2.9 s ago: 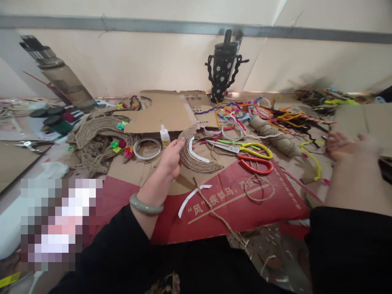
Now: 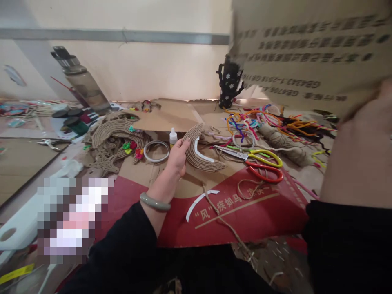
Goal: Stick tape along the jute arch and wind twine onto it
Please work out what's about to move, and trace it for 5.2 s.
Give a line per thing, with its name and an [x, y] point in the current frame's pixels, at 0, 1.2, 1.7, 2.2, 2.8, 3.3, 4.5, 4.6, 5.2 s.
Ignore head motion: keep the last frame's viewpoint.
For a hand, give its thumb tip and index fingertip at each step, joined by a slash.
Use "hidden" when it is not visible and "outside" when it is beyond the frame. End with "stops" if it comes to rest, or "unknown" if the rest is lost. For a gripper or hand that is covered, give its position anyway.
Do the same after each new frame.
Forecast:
jute twine arch with white tape: [192, 157] [194, 155] [194, 158] [196, 160] [199, 163] [207, 157] [209, 143] [209, 142] [205, 138]

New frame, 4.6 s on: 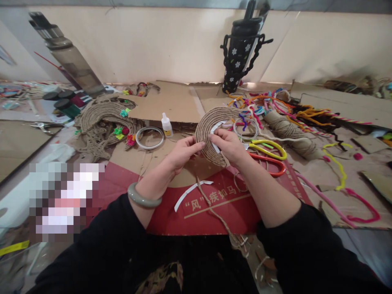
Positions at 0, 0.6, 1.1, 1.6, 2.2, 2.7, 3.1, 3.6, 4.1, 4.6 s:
jute twine arch with white tape: [205, 128] [200, 124] [202, 120] [212, 118] [225, 118] [229, 124] [224, 149] [223, 151] stops
left hand: [209, 142]/[203, 145] [205, 140]/[201, 142] [207, 142]/[201, 143] [210, 146]/[207, 143] [209, 147]/[207, 145] [202, 148]/[198, 146] [199, 143]/[194, 144] [201, 137]/[198, 139] [199, 130]/[195, 139] [193, 122]/[191, 136]
right hand: [207, 136]/[211, 141] [205, 139]/[209, 145] [204, 140]/[206, 144] [207, 136]/[211, 141] [204, 137]/[209, 139] [250, 106]/[236, 118] [218, 142]/[215, 139] [212, 140]/[209, 136] [210, 144]/[209, 142] [211, 145]/[210, 141]

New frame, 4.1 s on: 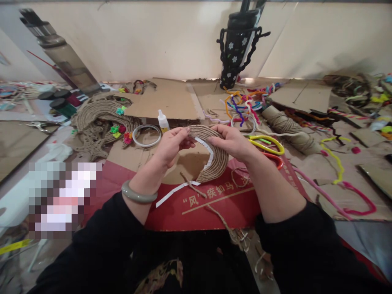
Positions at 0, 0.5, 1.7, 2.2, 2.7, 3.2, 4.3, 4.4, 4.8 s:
jute twine arch with white tape: [219, 149] [220, 148] [221, 148] [218, 145] [212, 152] [211, 156] [205, 147] stops
left hand: [195, 126]/[192, 135] [188, 118]/[187, 133] [199, 129]/[194, 138] [204, 134]/[198, 139] [206, 135]/[199, 142] [205, 139]/[198, 147] [198, 141]/[197, 143] stops
right hand: [207, 140]/[206, 138] [208, 141]/[207, 138] [209, 140]/[208, 135] [209, 136]/[209, 132] [204, 144]/[203, 143] [205, 146]/[204, 145] [202, 147]/[201, 143] [201, 148]/[201, 146] [201, 147]/[202, 146]

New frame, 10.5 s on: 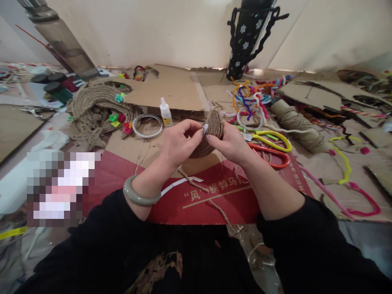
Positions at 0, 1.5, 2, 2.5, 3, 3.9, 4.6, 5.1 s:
jute twine arch with white tape: [212, 133] [212, 133] [212, 142] [220, 136] [221, 135] [211, 133] [209, 138] [209, 136]
left hand: [202, 131]/[202, 132] [202, 131]/[203, 132] [203, 135]/[207, 134] [206, 138]/[207, 139] [209, 147]/[207, 129] [202, 130]/[204, 128] [201, 132]/[203, 134] [199, 131]/[201, 133]
right hand: [208, 137]/[207, 132] [206, 138]/[206, 133] [209, 134]/[210, 134] [217, 124]/[220, 124] [220, 121]/[224, 121] [206, 134]/[206, 130] [206, 139]/[205, 137] [206, 131]/[208, 131]

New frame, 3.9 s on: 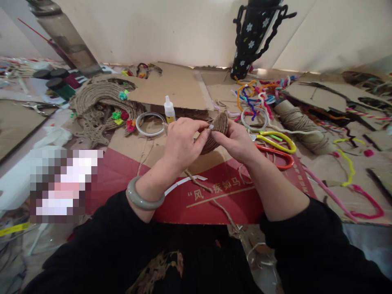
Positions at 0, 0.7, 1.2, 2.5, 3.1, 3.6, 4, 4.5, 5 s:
jute twine arch with white tape: [216, 133] [213, 137] [213, 136] [207, 139] [211, 136] [210, 136] [212, 134] stops
left hand: [206, 129]/[208, 128] [205, 131]/[207, 133] [202, 131]/[204, 132] [197, 130]/[202, 130] [202, 134]/[205, 130] [200, 133]/[204, 132] [203, 131]/[205, 130] stops
right hand: [210, 134]/[210, 130] [210, 138]/[209, 137] [210, 130]/[211, 130] [207, 140]/[207, 137] [210, 138]/[211, 135] stops

